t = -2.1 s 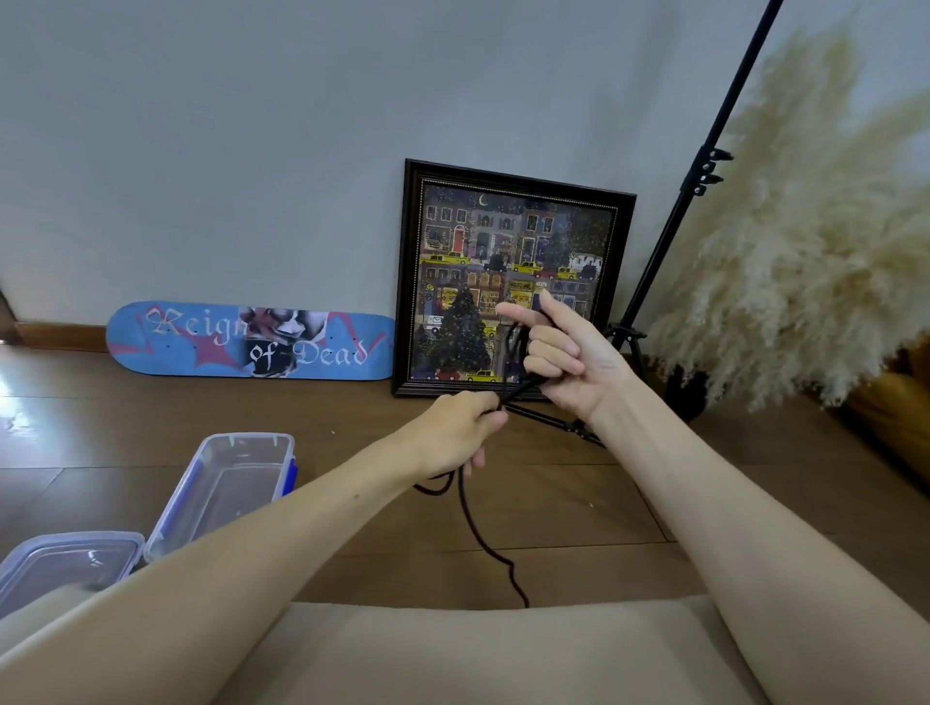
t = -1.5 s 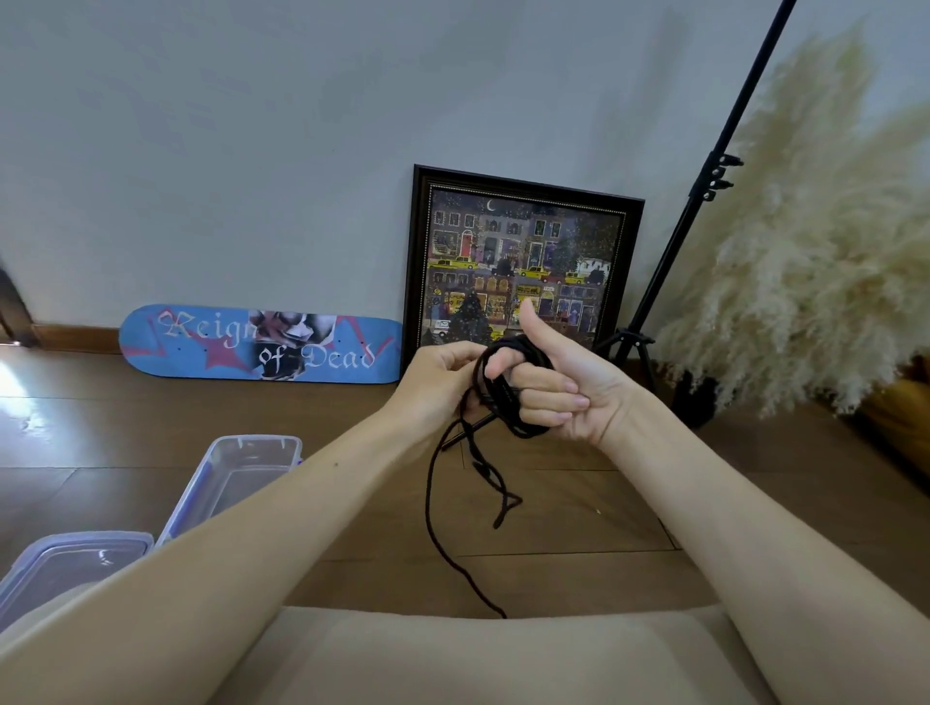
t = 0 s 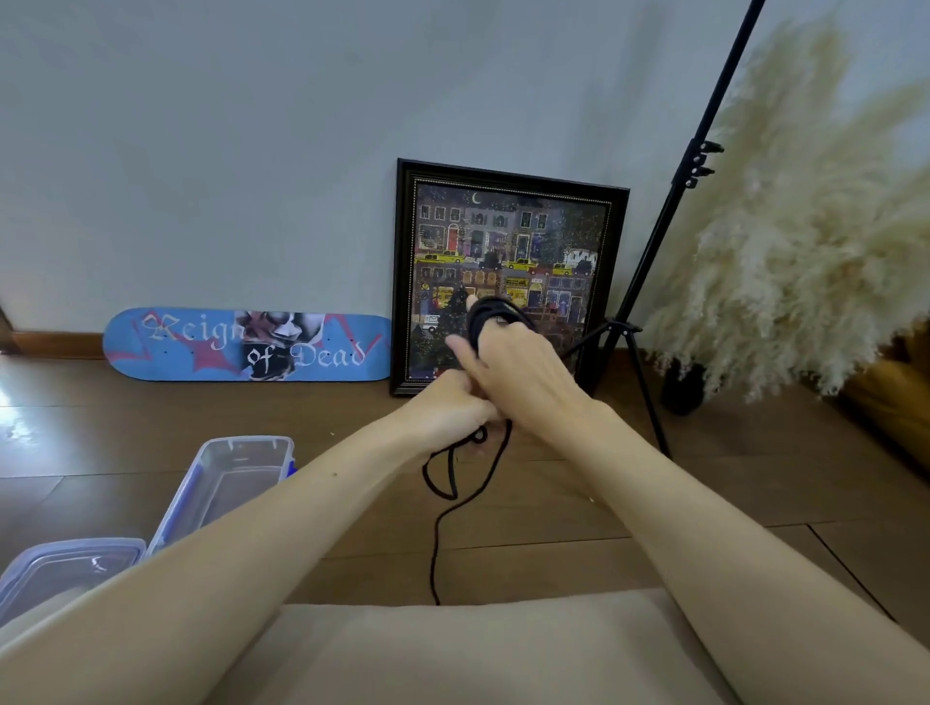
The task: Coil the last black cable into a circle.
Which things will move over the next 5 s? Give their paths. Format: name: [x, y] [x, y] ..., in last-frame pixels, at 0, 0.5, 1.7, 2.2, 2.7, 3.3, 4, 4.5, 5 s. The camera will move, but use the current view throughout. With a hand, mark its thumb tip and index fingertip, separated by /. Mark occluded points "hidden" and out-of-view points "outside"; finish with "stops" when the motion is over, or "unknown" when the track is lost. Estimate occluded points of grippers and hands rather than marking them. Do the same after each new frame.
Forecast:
black cable: [494, 320] [491, 418] [506, 375] [540, 348] [505, 378] [517, 398] [522, 387] [517, 392] [514, 357]
left hand: [507, 413]/[509, 424] [480, 400]/[487, 424] [487, 374]/[490, 372] [490, 338]/[510, 375] [471, 401]/[489, 395] [502, 437]/[518, 435] [522, 352]/[505, 392] [456, 477]/[488, 461] [400, 379]/[420, 370]
right hand: [448, 332]/[482, 352] [471, 345]/[501, 384] [525, 308]/[510, 351] [514, 288]/[542, 340] [476, 339]/[527, 357] [494, 321]/[500, 367] [512, 308]/[514, 352] [509, 316]/[510, 361] [492, 322]/[509, 347]

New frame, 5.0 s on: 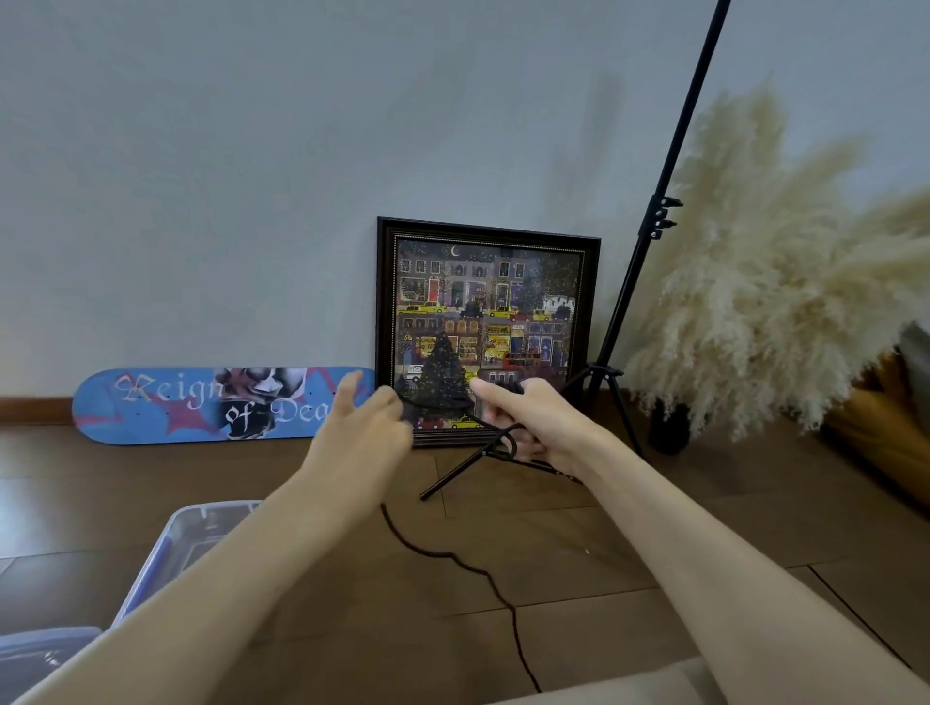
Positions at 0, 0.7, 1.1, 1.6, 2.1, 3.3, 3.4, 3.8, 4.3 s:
black cable: [494, 414] [476, 400] [463, 430] [497, 394] [462, 426] [484, 420] [466, 434] [451, 458] [437, 439]
left hand: [378, 442]/[400, 431] [430, 394]/[398, 420] [438, 425]/[426, 464] [449, 388]/[441, 423] [417, 449]/[443, 421] [460, 416]/[463, 442] [446, 408]/[438, 441] [426, 396]/[429, 404] [427, 387]/[447, 395]
right hand: [470, 381]/[489, 404] [443, 408]/[445, 418] [426, 447]/[437, 464] [464, 397]/[471, 423] [444, 372]/[467, 420] [473, 359]/[482, 413] [461, 369]/[469, 441] [441, 370]/[427, 503] [438, 384]/[443, 428]

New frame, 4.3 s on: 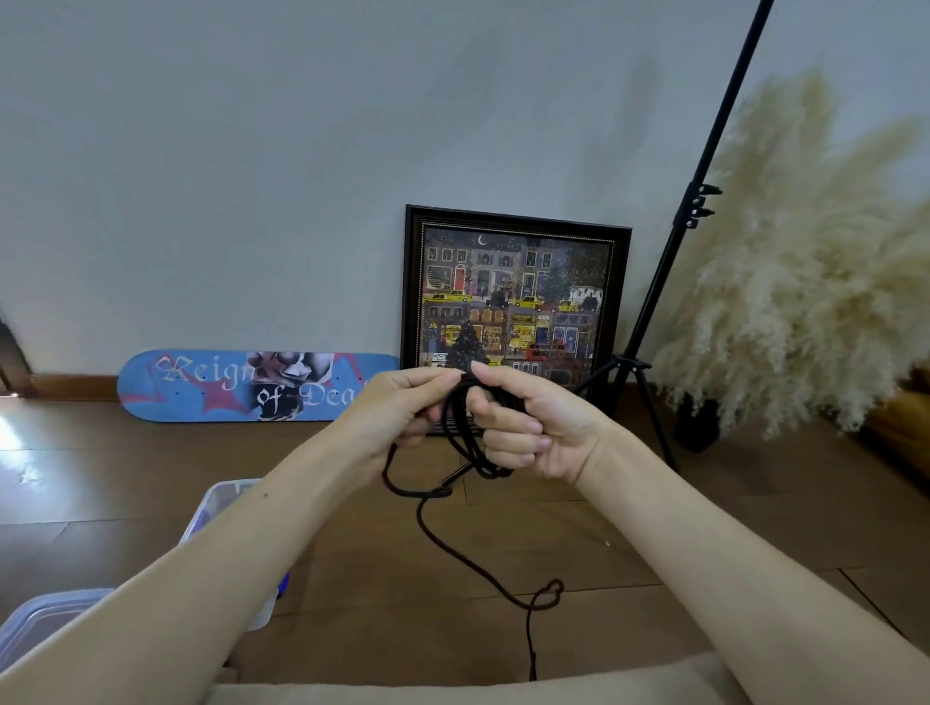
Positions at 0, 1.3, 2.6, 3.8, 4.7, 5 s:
black cable: [468, 422] [511, 419] [505, 378] [480, 438] [516, 364] [509, 443]
left hand: [458, 371]/[477, 380] [469, 467]/[494, 468] [504, 454]/[509, 456] [468, 370]/[442, 406] [495, 430]/[494, 454] [467, 392]/[452, 401]
right hand: [470, 368]/[475, 411] [512, 356]/[463, 379] [464, 385]/[495, 426] [462, 396]/[427, 437] [473, 385]/[511, 406] [469, 366]/[484, 487]

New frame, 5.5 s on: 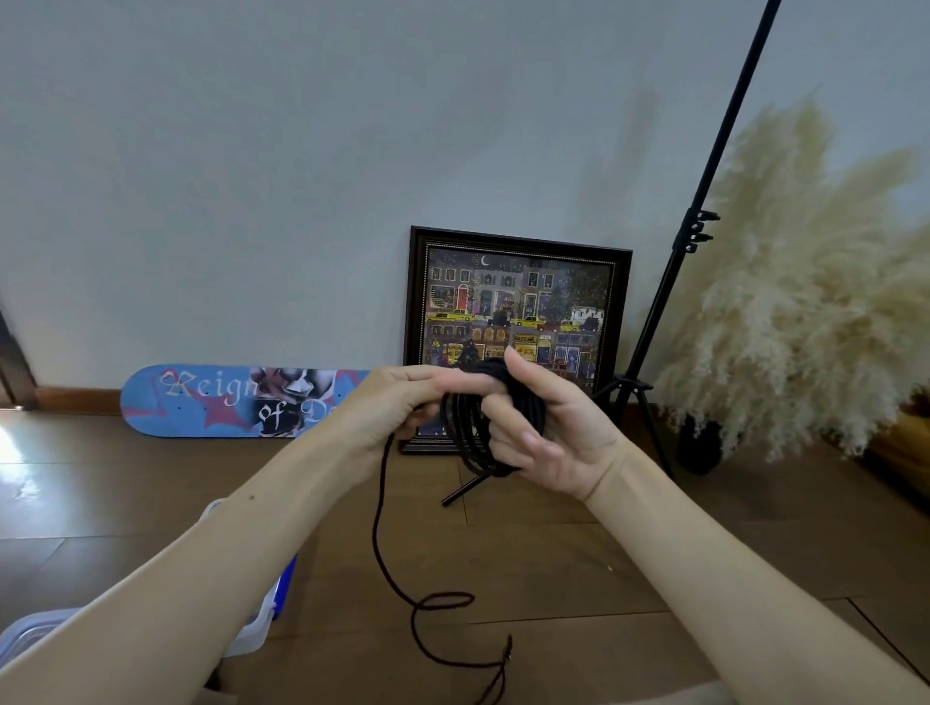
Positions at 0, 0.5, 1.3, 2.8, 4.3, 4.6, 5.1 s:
black cable: [482, 419] [501, 397] [506, 469] [504, 473] [507, 487] [515, 479] [518, 440]
left hand: [462, 384]/[480, 386] [475, 419]/[500, 413] [490, 427]/[476, 433] [471, 472]/[465, 481] [489, 415]/[448, 433] [467, 421]/[448, 426] [488, 420]/[487, 452]
right hand: [484, 354]/[420, 394] [507, 349]/[461, 346] [480, 379]/[452, 505] [467, 396]/[509, 502] [496, 467]/[474, 512] [500, 453]/[468, 496] [510, 378]/[466, 404]

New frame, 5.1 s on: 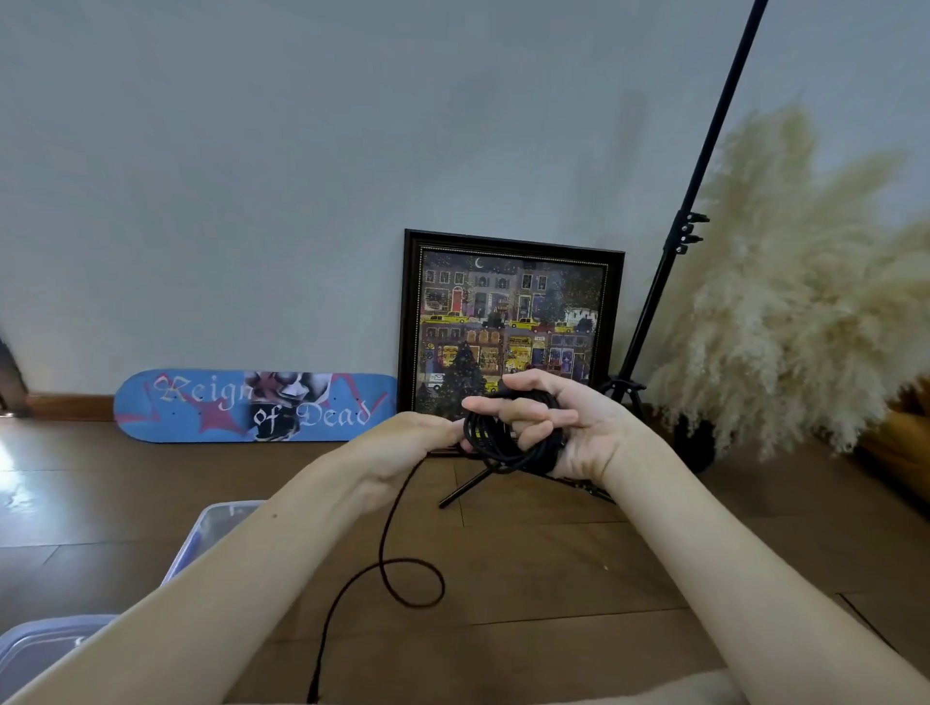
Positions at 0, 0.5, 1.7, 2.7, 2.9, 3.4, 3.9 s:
black cable: [511, 440] [505, 402] [501, 473] [500, 399] [505, 390] [499, 424] [502, 494]
left hand: [482, 421]/[481, 453] [464, 416]/[472, 428] [489, 425]/[474, 451] [453, 399]/[458, 412] [462, 421]/[476, 423] [486, 454]/[486, 472] [487, 445]/[449, 458]
right hand: [503, 380]/[460, 406] [509, 351]/[460, 361] [488, 381]/[475, 501] [511, 344]/[445, 376] [540, 327]/[461, 360] [494, 350]/[472, 453] [460, 399]/[471, 537]

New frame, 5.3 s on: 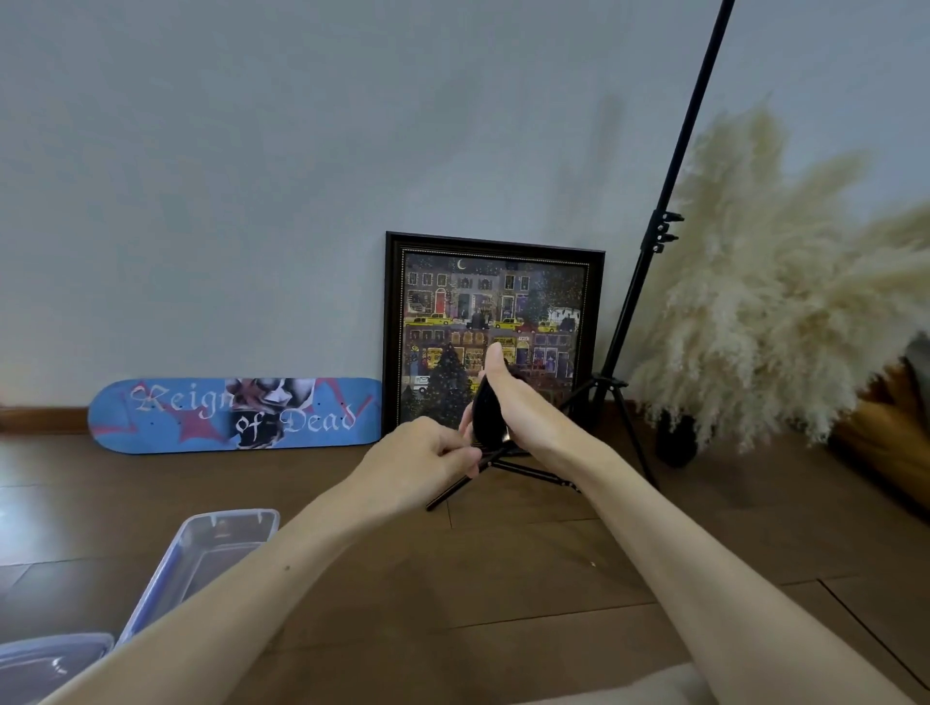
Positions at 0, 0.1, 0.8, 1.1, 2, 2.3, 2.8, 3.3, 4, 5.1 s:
black cable: [488, 414] [489, 433] [468, 482] [476, 451] [464, 414] [480, 410] [489, 409] [503, 410] [499, 405] [521, 387]
left hand: [479, 445]/[480, 480] [479, 447]/[475, 481] [436, 433]/[434, 444] [436, 407]/[441, 417] [444, 391]/[446, 402] [446, 395]/[450, 405] [458, 396]/[458, 403] [457, 421]/[450, 409] [485, 445]/[476, 407] [490, 409]/[496, 383]
right hand: [482, 340]/[452, 438] [469, 357]/[471, 467] [440, 496]/[434, 522] [487, 458]/[454, 472] [460, 391]/[463, 406] [471, 393]/[479, 402] [462, 392]/[452, 402] [490, 396]/[484, 397] [472, 383]/[461, 388] [474, 376]/[461, 364]

